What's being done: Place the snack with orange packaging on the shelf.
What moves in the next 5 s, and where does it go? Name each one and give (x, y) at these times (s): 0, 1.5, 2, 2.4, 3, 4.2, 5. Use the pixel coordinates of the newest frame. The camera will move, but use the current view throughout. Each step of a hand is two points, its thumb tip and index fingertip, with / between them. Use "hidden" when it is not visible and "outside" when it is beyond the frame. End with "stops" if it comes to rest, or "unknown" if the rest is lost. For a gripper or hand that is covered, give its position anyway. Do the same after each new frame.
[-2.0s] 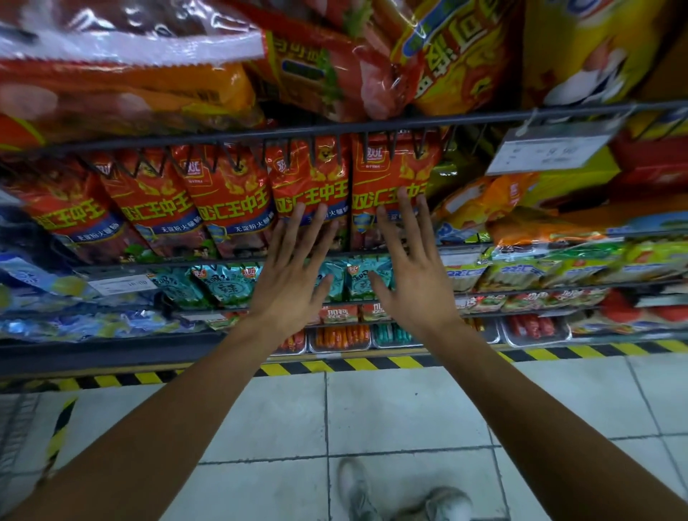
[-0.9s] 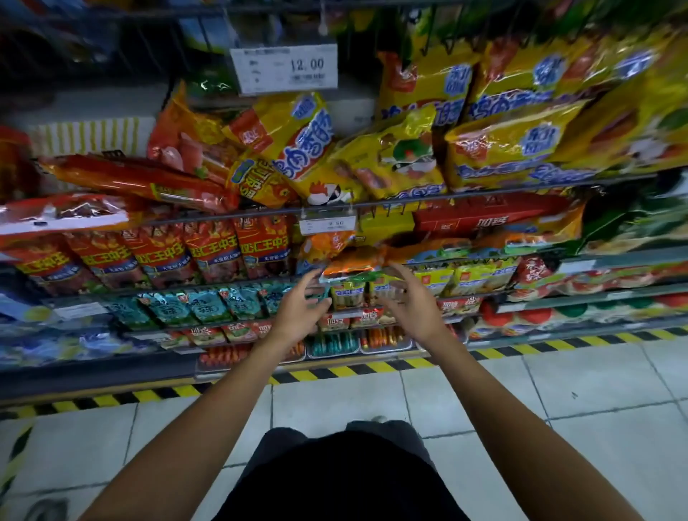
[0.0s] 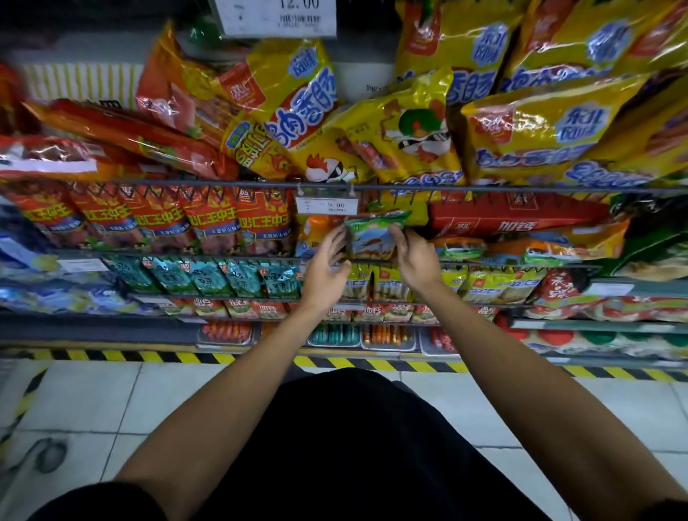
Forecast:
orange and blue lion sausage pack: (372, 235) (378, 272) (355, 301) (343, 285) (371, 230) (375, 234) (386, 246)
orange and blue lion sausage pack: (317, 232) (317, 232) (317, 232) (317, 232) (317, 232) (317, 232) (331, 230)
left hand: (349, 263)/(343, 230) (313, 301)/(305, 302) (344, 320)/(342, 291) (336, 303)/(334, 280) (358, 249)/(356, 233) (330, 268)/(332, 248) (325, 246)/(313, 229)
right hand: (394, 227)/(394, 247) (393, 290)/(404, 283) (370, 307)/(381, 290) (358, 304)/(371, 278) (384, 242)/(395, 219) (381, 250)/(388, 243) (317, 282)/(320, 257)

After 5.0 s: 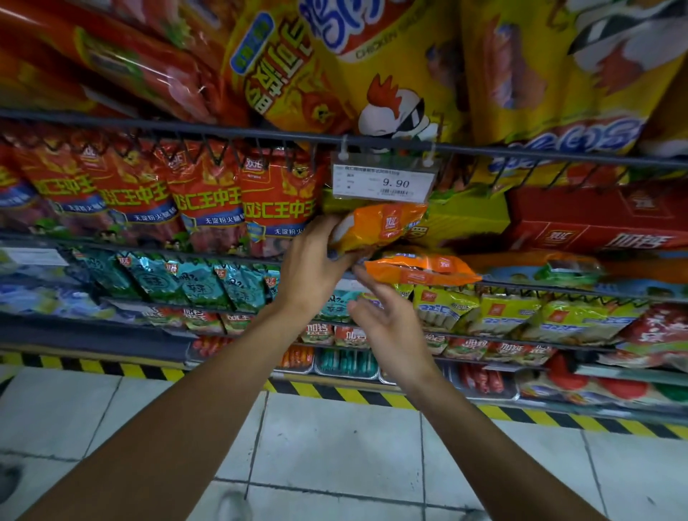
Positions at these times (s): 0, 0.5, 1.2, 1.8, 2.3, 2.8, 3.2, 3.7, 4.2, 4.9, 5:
orange and blue lion sausage pack: (421, 269) (421, 269) (421, 269) (421, 269) (421, 269) (421, 269) (421, 269) (421, 269) (421, 269) (451, 234) (448, 228)
orange and blue lion sausage pack: (374, 228) (343, 224) (358, 217) (356, 217) (350, 215) (350, 216) (350, 214) (350, 218) stops
left hand: (363, 250)/(346, 225) (337, 245)/(331, 220) (313, 233)/(307, 206) (306, 248)/(294, 204) (312, 254)/(309, 211) (305, 278)/(308, 234) (319, 268)/(328, 223) (319, 271)/(331, 228) (347, 281)/(351, 235) (424, 254)/(417, 228) (422, 252)/(416, 224)
right hand: (350, 302)/(355, 266) (351, 255)/(365, 223) (359, 231)/(374, 221) (367, 219)/(371, 244) (364, 213)/(369, 236) (345, 238)/(354, 245) (351, 231)/(361, 221) (351, 242)/(364, 232) (402, 301)/(403, 272) (453, 254)/(462, 232) (454, 247)/(460, 229)

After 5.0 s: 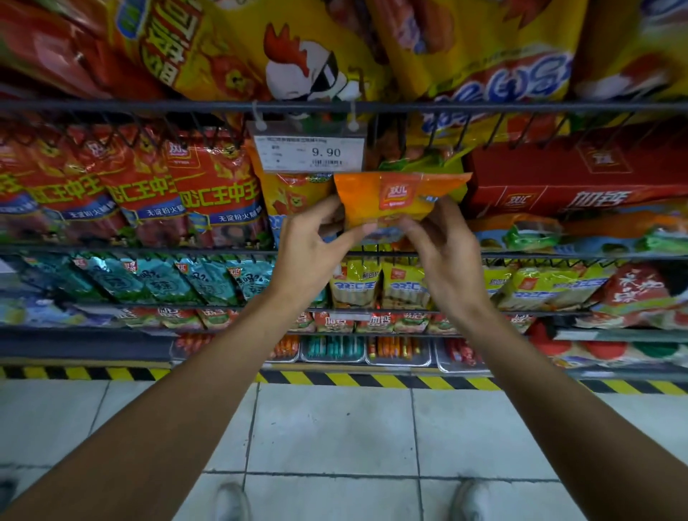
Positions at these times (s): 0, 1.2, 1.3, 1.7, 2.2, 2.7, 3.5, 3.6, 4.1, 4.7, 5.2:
orange and blue lion sausage pack: (394, 200) (378, 196) stops
orange and blue lion sausage pack: (514, 232) (514, 232) (514, 232) (514, 232) (524, 232) (582, 244) outside outside (572, 287) (519, 188) (471, 198)
left hand: (370, 227)/(363, 198) (346, 246)/(334, 195) (345, 250)/(333, 197) (399, 283)/(403, 235) (481, 249)/(472, 208) (504, 266)/(478, 214) (422, 344)/(374, 315) (436, 349)/(404, 279) (480, 324)/(463, 275) (463, 225)/(445, 203) (407, 256)/(408, 216)
right hand: (404, 219)/(411, 200) (381, 240)/(421, 191) (382, 255)/(416, 203) (483, 281)/(483, 260) (508, 278)/(521, 243) (506, 325)/(516, 283) outside (687, 329)/outside (576, 326)/(581, 266) (516, 220)/(517, 198) (473, 228)/(474, 204)

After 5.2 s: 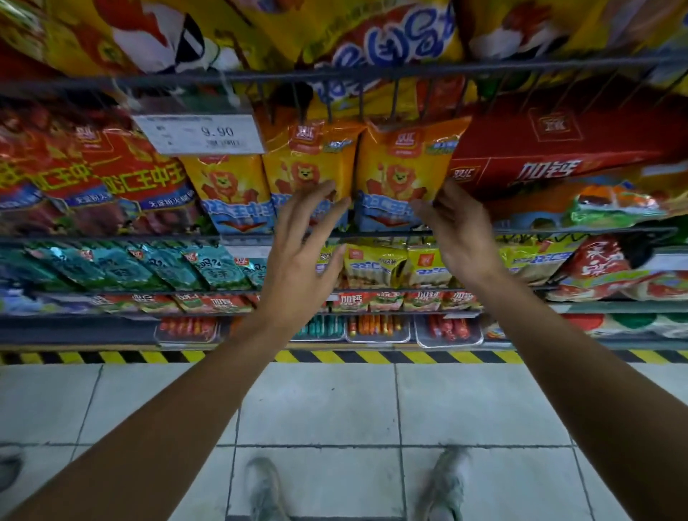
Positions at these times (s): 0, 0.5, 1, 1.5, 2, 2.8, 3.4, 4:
orange and blue lion sausage pack: (591, 204) (591, 204) (591, 204) (591, 204) (573, 205) (506, 202) (481, 204) (526, 236)
left hand: (342, 237)/(340, 195) (325, 243)/(318, 189) (338, 260)/(327, 190) (530, 275)/(519, 194) (561, 265)/(541, 185) (525, 210)/(479, 189) (480, 217)/(443, 201) (461, 281)/(411, 225)
right hand: (412, 205)/(416, 180) (405, 194)/(410, 172) (421, 213)/(420, 199) (624, 264)/(640, 224) (624, 278)/(628, 224) (591, 246)/(585, 198) (589, 259)/(575, 207) (607, 257)/(600, 213)

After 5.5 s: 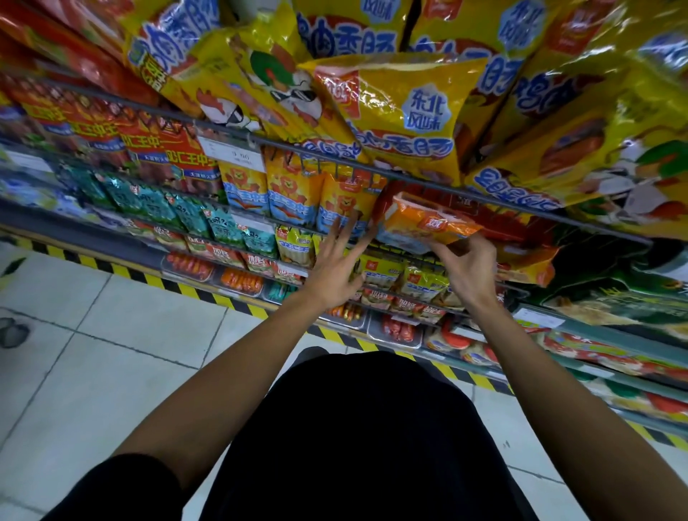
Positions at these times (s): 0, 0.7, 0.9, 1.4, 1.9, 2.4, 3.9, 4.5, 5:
orange and blue lion sausage pack: (424, 223) (406, 228) (411, 223) (407, 219) (404, 213) (409, 215) stops
orange and blue lion sausage pack: (523, 264) (523, 264) (523, 264) (523, 264) (523, 264) (523, 264) (494, 256) (506, 248) (487, 281)
left hand: (363, 272)/(371, 225) (374, 261)/(371, 220) (381, 267)/(380, 220) (378, 260)/(371, 218) (360, 263)/(378, 217) (369, 268)/(379, 236) (470, 266)/(464, 238) (479, 265)/(474, 236) (475, 283)/(468, 270)
right hand: (426, 240)/(446, 261) (418, 240)/(420, 245) (420, 240)/(415, 247) (421, 229)/(417, 254) (410, 228)/(409, 256) (461, 276)/(473, 263) (484, 292)/(502, 259) (504, 263)/(509, 243) (489, 287)/(492, 264)

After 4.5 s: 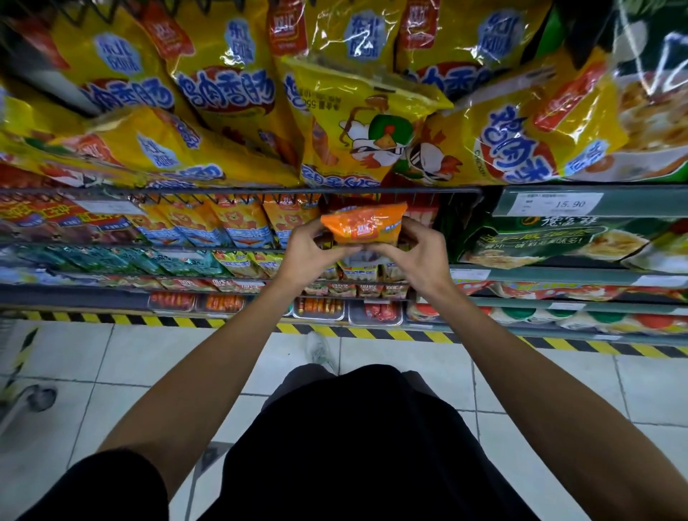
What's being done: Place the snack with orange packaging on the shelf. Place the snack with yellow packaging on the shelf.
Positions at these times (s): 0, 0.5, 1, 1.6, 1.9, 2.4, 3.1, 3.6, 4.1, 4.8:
orange and blue lion sausage pack: (364, 228) (362, 260) (353, 275) (349, 226) (349, 231) (347, 226) (345, 218) stops
yellow chicken sausage bag: (518, 131) (518, 131) (518, 131) (518, 131) (518, 131) (518, 131) (518, 131) (518, 131) (518, 131) (503, 135)
left hand: (357, 247)/(348, 221) (354, 265)/(353, 253) (344, 248)/(346, 246) (339, 239)/(330, 214) (339, 241)/(329, 220) (321, 255)/(316, 226) (322, 269)/(324, 226) (316, 271)/(321, 239) (371, 229)/(390, 186) (434, 196)/(436, 113)
right hand: (366, 242)/(378, 220) (374, 264)/(379, 241) (365, 274)/(369, 250) (358, 238)/(367, 217) (356, 239)/(365, 223) (367, 231)/(381, 248) (367, 227)/(374, 229) (389, 249)/(395, 225) (489, 223)/(501, 188) (501, 190)/(539, 155)

